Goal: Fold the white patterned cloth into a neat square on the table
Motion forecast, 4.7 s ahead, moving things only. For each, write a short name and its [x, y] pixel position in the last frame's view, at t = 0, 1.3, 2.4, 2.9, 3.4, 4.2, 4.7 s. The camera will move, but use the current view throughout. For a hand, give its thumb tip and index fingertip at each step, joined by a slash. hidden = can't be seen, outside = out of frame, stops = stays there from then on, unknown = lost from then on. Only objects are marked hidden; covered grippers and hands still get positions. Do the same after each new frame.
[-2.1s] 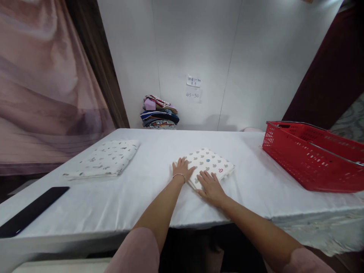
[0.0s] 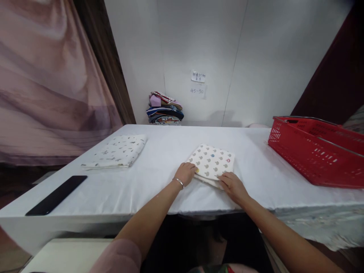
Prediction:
left hand: [194, 171]/[198, 171] [208, 174]/[207, 176] [211, 169]/[208, 162] [208, 163]/[202, 156] [208, 163]/[202, 156] [207, 163]/[202, 156] [205, 167]/[197, 159]
right hand: [221, 181]/[216, 179] [221, 181]/[217, 174] [216, 163]/[217, 158] [214, 160]/[215, 157] [200, 155]/[199, 152] [226, 164]/[226, 158] [234, 171]/[233, 159]

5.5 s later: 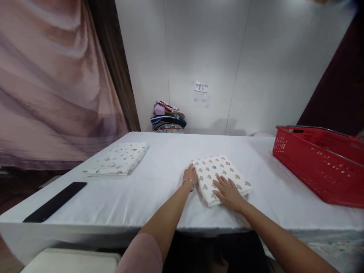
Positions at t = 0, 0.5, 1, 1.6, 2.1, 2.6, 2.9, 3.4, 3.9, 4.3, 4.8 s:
left hand: [194, 170]/[194, 164] [193, 163]/[192, 159] [191, 162]/[193, 160] [211, 174]/[208, 166] [210, 174]/[208, 167] [221, 193]/[218, 182] [219, 192]/[217, 183] [217, 194]/[215, 185] [217, 201]/[215, 184] [207, 196]/[206, 184] [208, 191]/[210, 189]
right hand: [214, 191]/[213, 180] [215, 193]/[210, 184] [215, 193]/[210, 185] [214, 192]/[209, 184] [231, 181]/[229, 174] [229, 179]/[228, 173] [219, 183]/[219, 175] [233, 173]/[234, 167] [233, 176]/[236, 169] [233, 181]/[233, 172] [232, 192]/[227, 189]

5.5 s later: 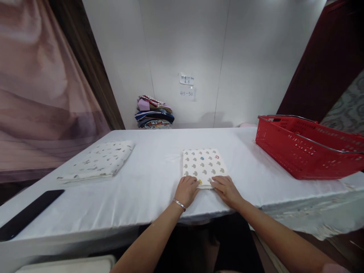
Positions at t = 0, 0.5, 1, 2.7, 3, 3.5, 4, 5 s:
folded white cloth with gray shape pattern: [204, 167] [205, 168] [205, 168] [188, 170] [189, 168] [189, 168] [192, 167] [193, 166]
left hand: [198, 188]/[201, 183] [198, 183]/[197, 186] [187, 171]/[182, 168] [171, 163]/[168, 159] [191, 180]/[189, 168] [194, 194]/[198, 182] [185, 189]/[187, 180] [189, 180]/[190, 178]
right hand: [216, 188]/[209, 185] [203, 190]/[200, 177] [215, 162]/[217, 155] [209, 171]/[216, 168] [219, 161]/[223, 158] [213, 161]/[215, 158] [219, 174]/[216, 167] [209, 177]/[204, 174]

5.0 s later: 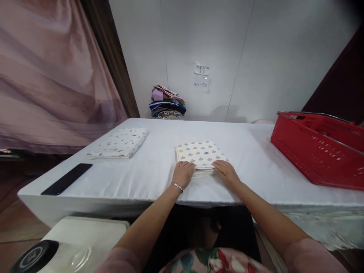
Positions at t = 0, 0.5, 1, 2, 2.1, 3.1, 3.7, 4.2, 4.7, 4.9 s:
left hand: [195, 169]/[197, 167] [194, 172]/[197, 170] [198, 172]/[199, 169] [197, 176]/[203, 169] [197, 176]/[203, 170] [185, 159]/[180, 159] [181, 160]/[177, 158] [179, 161]/[177, 157] [187, 164]/[185, 160] [187, 164]/[185, 161]
right hand: [216, 169]/[210, 165] [215, 170]/[209, 166] [212, 170]/[206, 167] [211, 169]/[206, 166] [212, 167]/[208, 162] [216, 166]/[213, 161] [215, 166]/[213, 163] [214, 151]/[219, 146] [220, 154]/[224, 149] [202, 153]/[201, 146]

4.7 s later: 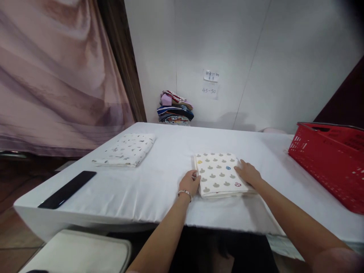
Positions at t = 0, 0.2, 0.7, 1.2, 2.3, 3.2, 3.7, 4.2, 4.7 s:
left hand: [199, 177]/[197, 172] [199, 177]/[197, 172] [198, 177]/[197, 173] [197, 177]/[197, 172] [197, 177]/[196, 173] [197, 176]/[196, 173] [196, 175]/[195, 172] [226, 199]/[230, 183] [189, 174]/[196, 166]
right hand: [235, 167]/[239, 161] [216, 164]/[215, 156] [195, 166]/[193, 160] [199, 168]/[198, 161] [214, 160]/[215, 154] [236, 162]/[239, 158] [239, 171]/[238, 170] [241, 173]/[241, 172] [236, 200]/[233, 198]

